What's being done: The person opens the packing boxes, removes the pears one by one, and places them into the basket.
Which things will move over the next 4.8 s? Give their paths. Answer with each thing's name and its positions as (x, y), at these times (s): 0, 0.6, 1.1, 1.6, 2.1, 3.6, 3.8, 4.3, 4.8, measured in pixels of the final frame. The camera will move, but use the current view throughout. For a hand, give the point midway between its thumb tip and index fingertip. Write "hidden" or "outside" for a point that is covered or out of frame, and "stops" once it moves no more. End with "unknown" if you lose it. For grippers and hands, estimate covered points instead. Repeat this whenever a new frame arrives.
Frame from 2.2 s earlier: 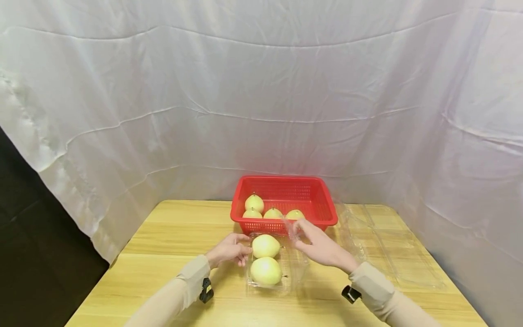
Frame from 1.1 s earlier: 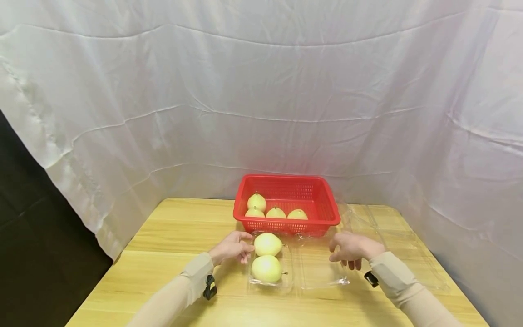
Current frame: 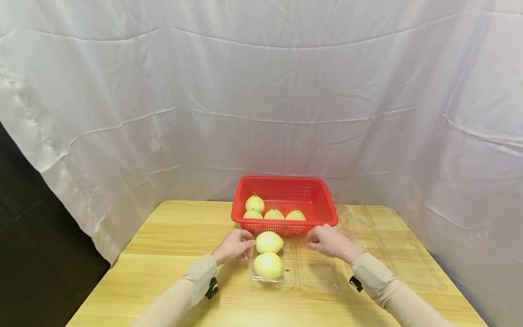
pale yellow pear: (268, 266) (268, 266) (268, 266) (274, 267) (275, 265) (269, 237) (266, 231) (267, 215) (264, 204)
left hand: (257, 241) (262, 241) (276, 258) (284, 266) (284, 266) (275, 226) (270, 218) (271, 209) (267, 191)
right hand: (310, 246) (306, 229) (316, 224) stops

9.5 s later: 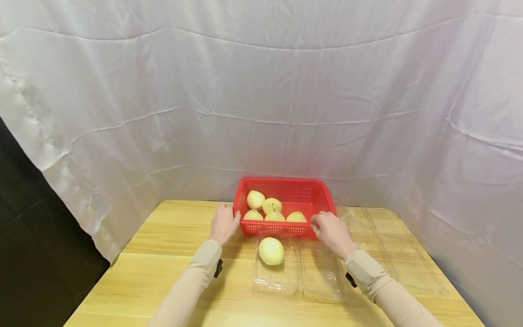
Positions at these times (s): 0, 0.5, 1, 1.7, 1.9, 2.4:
pale yellow pear: (271, 252) (271, 252) (269, 251) (270, 252) (270, 252) (278, 243)
right hand: (313, 226) (287, 246) (267, 256) (268, 254) (268, 256) (275, 246)

